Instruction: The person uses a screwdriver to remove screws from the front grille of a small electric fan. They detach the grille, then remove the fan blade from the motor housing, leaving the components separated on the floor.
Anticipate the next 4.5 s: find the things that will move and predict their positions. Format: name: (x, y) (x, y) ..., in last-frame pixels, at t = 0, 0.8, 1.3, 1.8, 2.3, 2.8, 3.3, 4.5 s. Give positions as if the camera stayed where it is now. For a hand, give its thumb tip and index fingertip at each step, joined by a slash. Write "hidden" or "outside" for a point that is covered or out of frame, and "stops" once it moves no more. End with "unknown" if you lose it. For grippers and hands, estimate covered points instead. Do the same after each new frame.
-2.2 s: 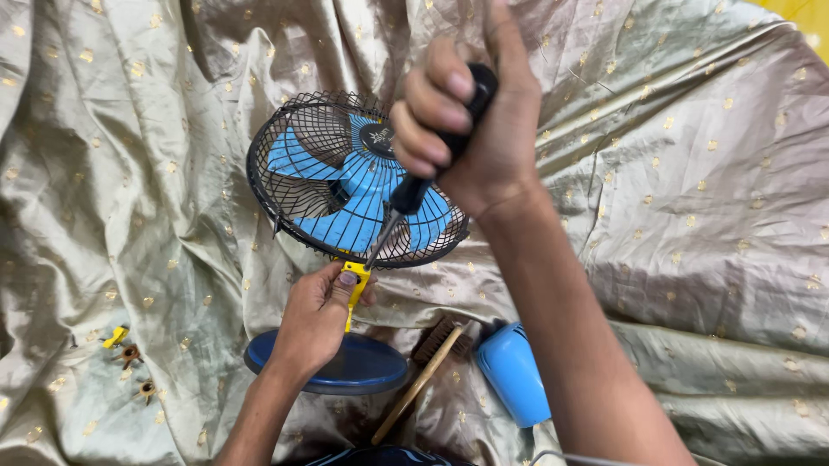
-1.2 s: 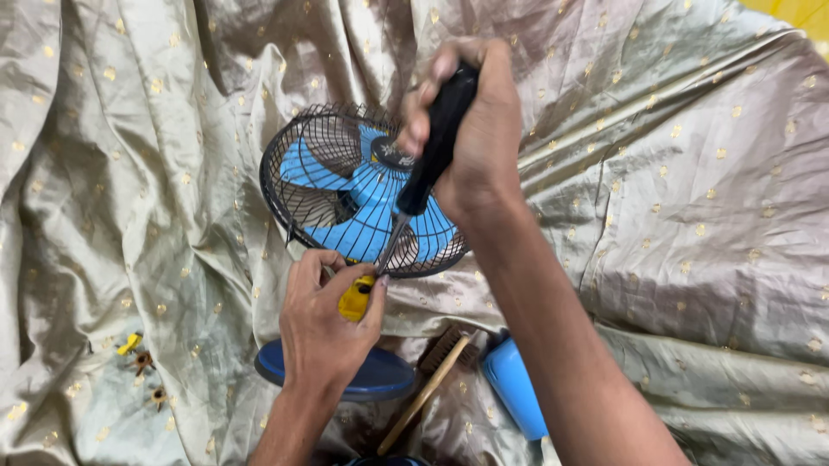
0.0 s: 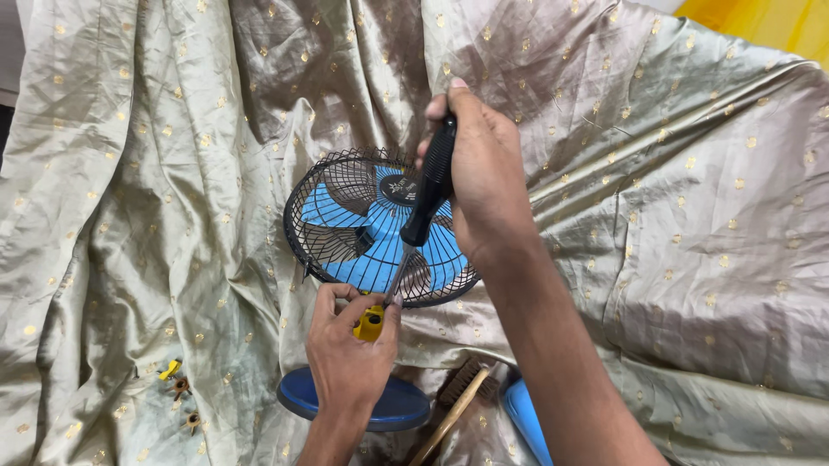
black-handled screwdriver: (425, 207) (422, 212) (415, 210) (423, 215) (419, 231) (417, 233) (415, 210) (405, 225)
right hand: (457, 82)/(433, 121) (444, 83)/(431, 124) (445, 73)/(415, 108) (439, 79)/(440, 127) (407, 86)/(407, 152) (409, 113)/(400, 159) (443, 93)/(428, 134) (386, 101)/(385, 141)

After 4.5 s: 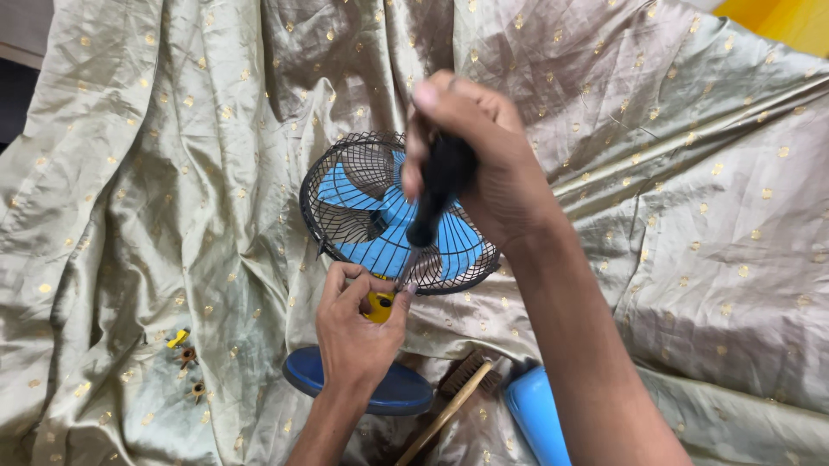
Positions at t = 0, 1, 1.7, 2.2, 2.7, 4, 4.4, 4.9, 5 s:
black-handled screwdriver: (431, 211) (449, 193) (438, 214) (431, 205) (438, 208) (436, 202) (444, 204) (437, 210) (441, 211)
right hand: (422, 79)/(417, 122) (481, 69)/(458, 105) (435, 62)/(445, 142) (446, 64)/(434, 117) (439, 63)/(438, 130) (443, 67)/(433, 121) (442, 69)/(436, 116) (442, 76)/(435, 127) (444, 73)/(439, 128)

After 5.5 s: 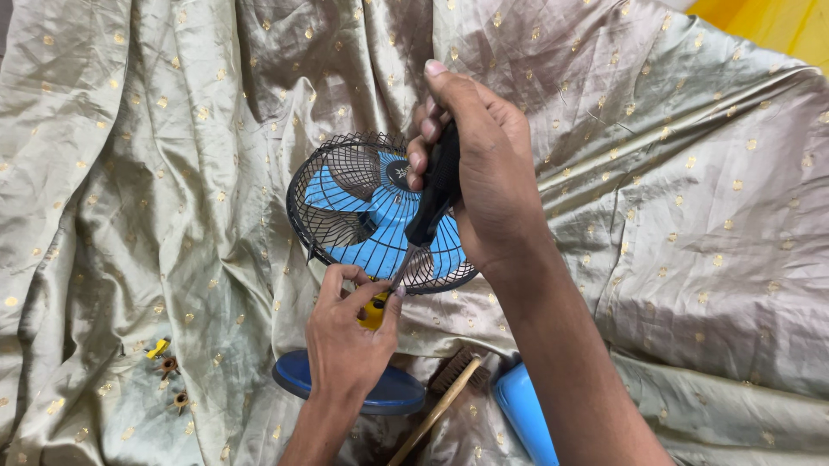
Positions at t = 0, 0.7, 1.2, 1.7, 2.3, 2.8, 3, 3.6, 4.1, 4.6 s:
black-handled screwdriver: (433, 206) (446, 196) (474, 202) (444, 204) (324, 268) (544, 234) (609, 275) (552, 338) (511, 384) (514, 380)
fan head with blue blades: (386, 214) (388, 212) (465, 253) (465, 253) (465, 253) (465, 253) (465, 253) (475, 243) (482, 244) (484, 246)
black wire front grille: (400, 183) (407, 182) (482, 244) (482, 244) (482, 244) (482, 244) (482, 244) (497, 232) (502, 235) (509, 239)
yellow fan stand with dark blue base: (351, 377) (354, 375) (438, 348) stops
small yellow plastic clamp: (377, 293) (373, 288) (339, 283) (227, 329) (140, 352) (174, 346) stops
left hand: (397, 295)/(387, 284) (402, 281)/(389, 275) (371, 277)/(356, 268) (260, 310)/(249, 307) (146, 354)/(123, 346) (362, 309)/(367, 296) (404, 293)/(408, 283) (447, 257)/(423, 242) (472, 271)/(445, 276) (469, 272)/(451, 280)
right hand: (438, 65)/(436, 120) (476, 46)/(464, 93) (593, 77)/(568, 123) (537, 83)/(518, 123) (334, 166)/(339, 195) (612, 134)/(597, 157) (614, 185)/(609, 199) (476, 297)/(507, 257) (491, 301)/(484, 316) (486, 293)/(480, 307)

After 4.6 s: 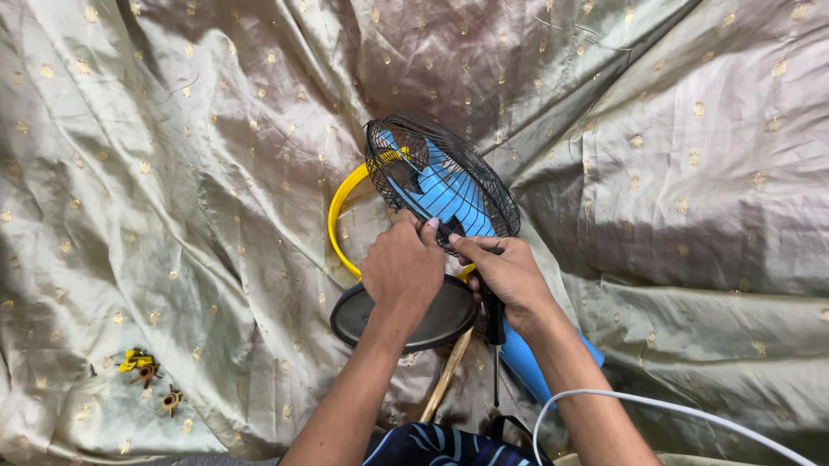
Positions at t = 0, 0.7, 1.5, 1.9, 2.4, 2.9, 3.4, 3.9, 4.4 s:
black-handled screwdriver: (495, 321) (480, 304) (478, 278) (543, 242) (539, 247) (535, 251) (530, 256) (533, 267) (535, 271)
fan head with blue blades: (442, 190) (453, 179) (444, 174) (441, 188) (408, 201) (386, 228) stops
black wire front grille: (461, 179) (472, 165) (463, 161) (461, 177) (418, 184) (394, 209) stops
left hand: (431, 221)/(417, 233) (447, 233)/(378, 194) (448, 226)/(416, 187) (389, 131)/(403, 158) (391, 185)/(390, 189) (352, 235)/(349, 245) (285, 218)/(282, 204) (277, 219)/(284, 209) (293, 207)/(281, 187)
right hand: (453, 239)/(451, 254) (451, 220)/(427, 220) (449, 193)/(418, 206) (466, 176)/(478, 147) (425, 203)/(437, 171) (383, 236)/(394, 193) (379, 273)/(384, 195) (378, 270)/(382, 198) (384, 274)/(384, 199)

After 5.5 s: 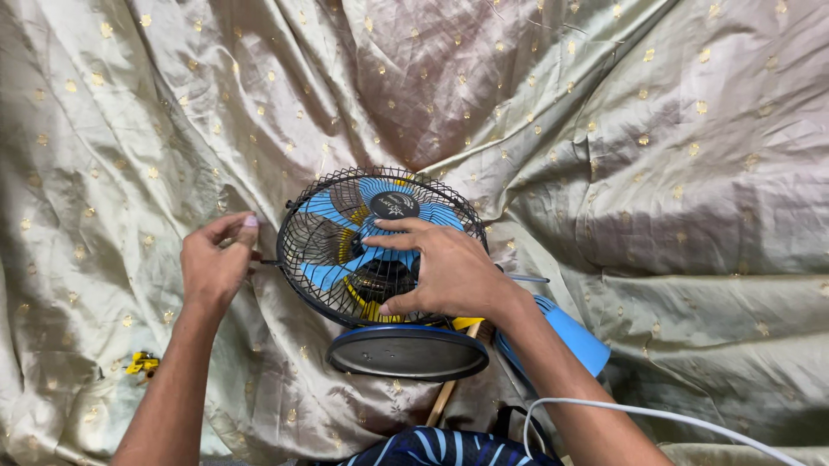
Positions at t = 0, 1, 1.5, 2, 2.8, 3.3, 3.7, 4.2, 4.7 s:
black-handled screwdriver: (508, 274) (521, 275) (527, 229) (518, 255) (517, 253) (513, 257) (498, 257) (517, 269) (533, 274)
fan head with blue blades: (382, 249) (393, 254) (381, 154) (400, 186) (395, 197) (390, 203) (376, 220) (376, 225) (380, 226)
black wire front grille: (392, 215) (401, 220) (421, 159) (415, 226) (419, 232) (415, 233) (398, 232) stops
left hand: (249, 224)/(250, 216) (323, 218)/(329, 244) (330, 150)/(313, 121) (353, 230)/(326, 115) (353, 232)/(335, 138) (347, 228)/(330, 144) (331, 223)/(320, 161) (327, 221)/(314, 168) (317, 208)/(309, 171)
right hand: (389, 317)/(368, 244) (478, 193)/(476, 225) (516, 119)/(480, 149) (523, 162)/(490, 188) (502, 183)/(493, 189) (497, 194)/(494, 191) (478, 196)/(477, 202) (481, 205)/(480, 209) (494, 209)/(495, 204)

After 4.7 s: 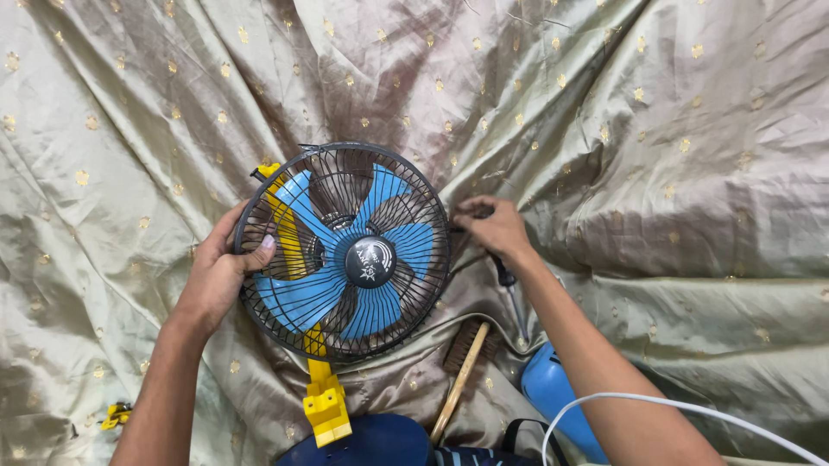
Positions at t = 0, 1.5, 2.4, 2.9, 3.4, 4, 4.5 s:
black-handled screwdriver: (506, 276) (384, 155) (403, 175) (402, 181) (504, 258) (499, 271) (498, 260)
fan head with blue blades: (342, 251) (330, 253) (336, 248) (335, 248) (336, 242) (359, 239) (352, 242)
black wire front grille: (365, 260) (350, 262) (353, 263) (354, 263) (362, 257) (388, 245) (383, 242)
left hand: (271, 244)/(259, 204) (259, 223)/(221, 210) (266, 217)/(223, 195) (271, 217)/(226, 197) (271, 232)/(214, 250) (327, 247)/(245, 235) (331, 245)/(251, 226)
right hand: (458, 215)/(460, 209) (304, 169)/(297, 146) (321, 155)/(317, 140) (333, 141)/(331, 98) (438, 199)/(444, 196) (434, 213)/(450, 213) (446, 197)/(460, 185)

